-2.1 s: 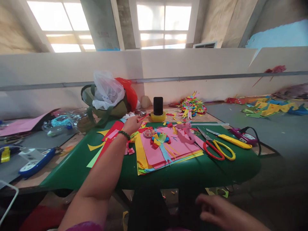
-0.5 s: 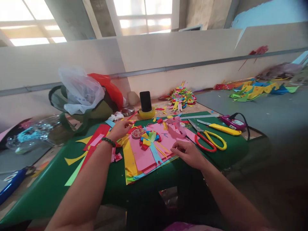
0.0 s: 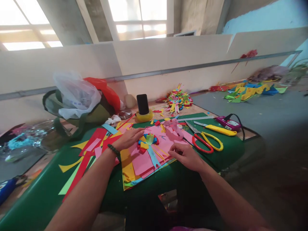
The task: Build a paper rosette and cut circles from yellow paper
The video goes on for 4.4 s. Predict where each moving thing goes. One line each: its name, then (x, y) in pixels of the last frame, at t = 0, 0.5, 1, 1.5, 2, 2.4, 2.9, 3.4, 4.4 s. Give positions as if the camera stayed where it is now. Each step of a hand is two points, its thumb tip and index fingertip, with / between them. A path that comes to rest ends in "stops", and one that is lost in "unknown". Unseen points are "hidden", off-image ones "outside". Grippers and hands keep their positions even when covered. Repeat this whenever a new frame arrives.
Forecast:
narrow yellow paper strip: hidden hidden hidden hidden (154, 120) (142, 123) (155, 121) (158, 122) (167, 113)
left hand: (144, 131)/(146, 132) (139, 124)/(142, 128) (138, 124)/(138, 130) (136, 124)/(135, 130) (137, 128)/(137, 120) (145, 130)/(146, 123) (110, 119)/(109, 118) (119, 123)/(119, 121) (103, 115)/(101, 113)
right hand: (167, 151)/(171, 155) (167, 134)/(168, 137) (165, 133)/(163, 130) (164, 128)/(164, 128) (157, 123)/(157, 126) (150, 128)/(149, 130) (160, 125)/(160, 127) (160, 122)/(162, 124) (162, 115)/(162, 112)

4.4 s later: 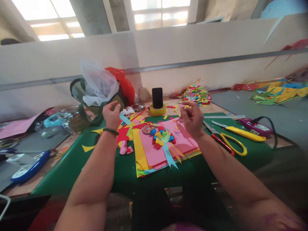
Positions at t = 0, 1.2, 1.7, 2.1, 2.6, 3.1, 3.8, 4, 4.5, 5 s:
small red paper strip: hidden hidden hidden hidden hidden hidden hidden (200, 104) (200, 88) (152, 115)
left hand: (119, 105)/(118, 102) (145, 124)/(145, 122) (157, 127)/(160, 128) (158, 127)/(160, 123) (153, 124)/(152, 130) unknown
right hand: (181, 108)/(180, 106) (193, 134)/(198, 132) (195, 134)/(197, 134) (194, 134)/(197, 133) (193, 136)/(196, 136) (191, 137)/(194, 133) (189, 118)/(189, 118) (196, 109)/(197, 111) (207, 87)/(205, 87) (158, 118)/(155, 116)

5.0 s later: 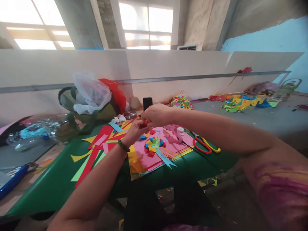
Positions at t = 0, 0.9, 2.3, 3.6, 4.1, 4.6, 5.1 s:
small red paper strip: (145, 121) (150, 122) (149, 128) (150, 128) (152, 129) (154, 128) (153, 126)
left hand: (155, 129)/(150, 128) (152, 126)/(151, 117) (156, 132)/(156, 129) (154, 129)/(153, 126) (153, 126)/(151, 129) (155, 130)/(156, 130) (152, 124)/(152, 126)
right hand: (151, 124)/(148, 122) (155, 129)/(156, 132) (153, 135)/(157, 138) (156, 133)/(156, 135) (156, 134)/(156, 136) (154, 127)/(153, 130) (156, 128)/(155, 129)

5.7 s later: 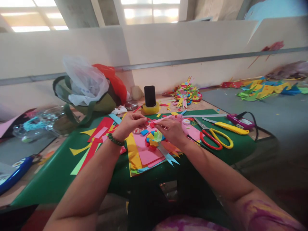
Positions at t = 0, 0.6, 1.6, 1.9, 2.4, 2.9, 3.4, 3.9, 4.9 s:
small red paper strip: (151, 122) (151, 123) (149, 123) (150, 122) (150, 123) (151, 124) (147, 123) (154, 129) (148, 132)
left hand: (151, 120)/(148, 123) (153, 120)/(149, 126) (152, 116)/(149, 123) (156, 125)/(152, 119) (156, 124)/(151, 118) (153, 117)/(150, 121) (150, 121)/(146, 123) (157, 128)/(154, 127) (150, 134)/(149, 133)
right hand: (155, 125)/(153, 125) (154, 126)/(153, 128) (154, 127)/(154, 129) (154, 127)/(154, 129) (154, 127)/(155, 129) (153, 128)/(154, 129) (182, 149)/(184, 147) (152, 129)/(155, 136) (171, 128)/(174, 133)

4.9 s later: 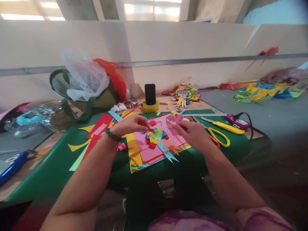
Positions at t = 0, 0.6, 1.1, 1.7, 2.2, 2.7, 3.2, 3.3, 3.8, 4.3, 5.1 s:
pink hot glue gun: (176, 119) (176, 120) (172, 124) (167, 131) (165, 131) (166, 132) (167, 132) (165, 131) (169, 130) (180, 115) (177, 120)
small red paper strip: (149, 129) (149, 139) (148, 141) (148, 141) (148, 142) (148, 142) (148, 141) (148, 141) (148, 141) (146, 139) (148, 136)
left hand: (151, 131)/(150, 130) (145, 140)/(149, 141) (144, 141)/(150, 142) (144, 141)/(147, 143) (144, 141)/(148, 143) (144, 141)/(147, 143) (144, 141)/(147, 143) (144, 141)/(147, 143) (144, 141)/(147, 143) (143, 140)/(145, 141) (154, 133)/(150, 135)
right hand: (171, 125)/(174, 130) (177, 124)/(181, 127) (169, 131)/(173, 137) (163, 138)/(173, 143) (163, 137)/(172, 142) (164, 138)/(175, 144) (164, 138)/(177, 144) (164, 138)/(176, 143) (167, 136)/(180, 141) (177, 119)/(184, 126) (180, 124)/(183, 128)

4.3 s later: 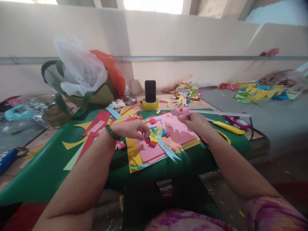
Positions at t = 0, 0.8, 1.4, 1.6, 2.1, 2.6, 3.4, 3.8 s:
pink hot glue gun: (182, 114) (178, 119) (178, 119) (178, 119) (178, 118) (178, 118) (181, 118) (181, 118)
left hand: (143, 138)/(145, 140) (155, 132)/(150, 133) (153, 133)/(152, 133) (153, 134)/(152, 134) (144, 123)/(151, 125) (155, 136)/(150, 125) (152, 141)/(151, 132) (152, 141)/(151, 131)
right hand: (178, 117)/(185, 125) (181, 123)/(184, 126) (181, 122)/(185, 124) (181, 123)/(184, 123) (181, 123)/(183, 122) (180, 122)/(185, 125) (161, 135)/(156, 138) (162, 135)/(157, 138)

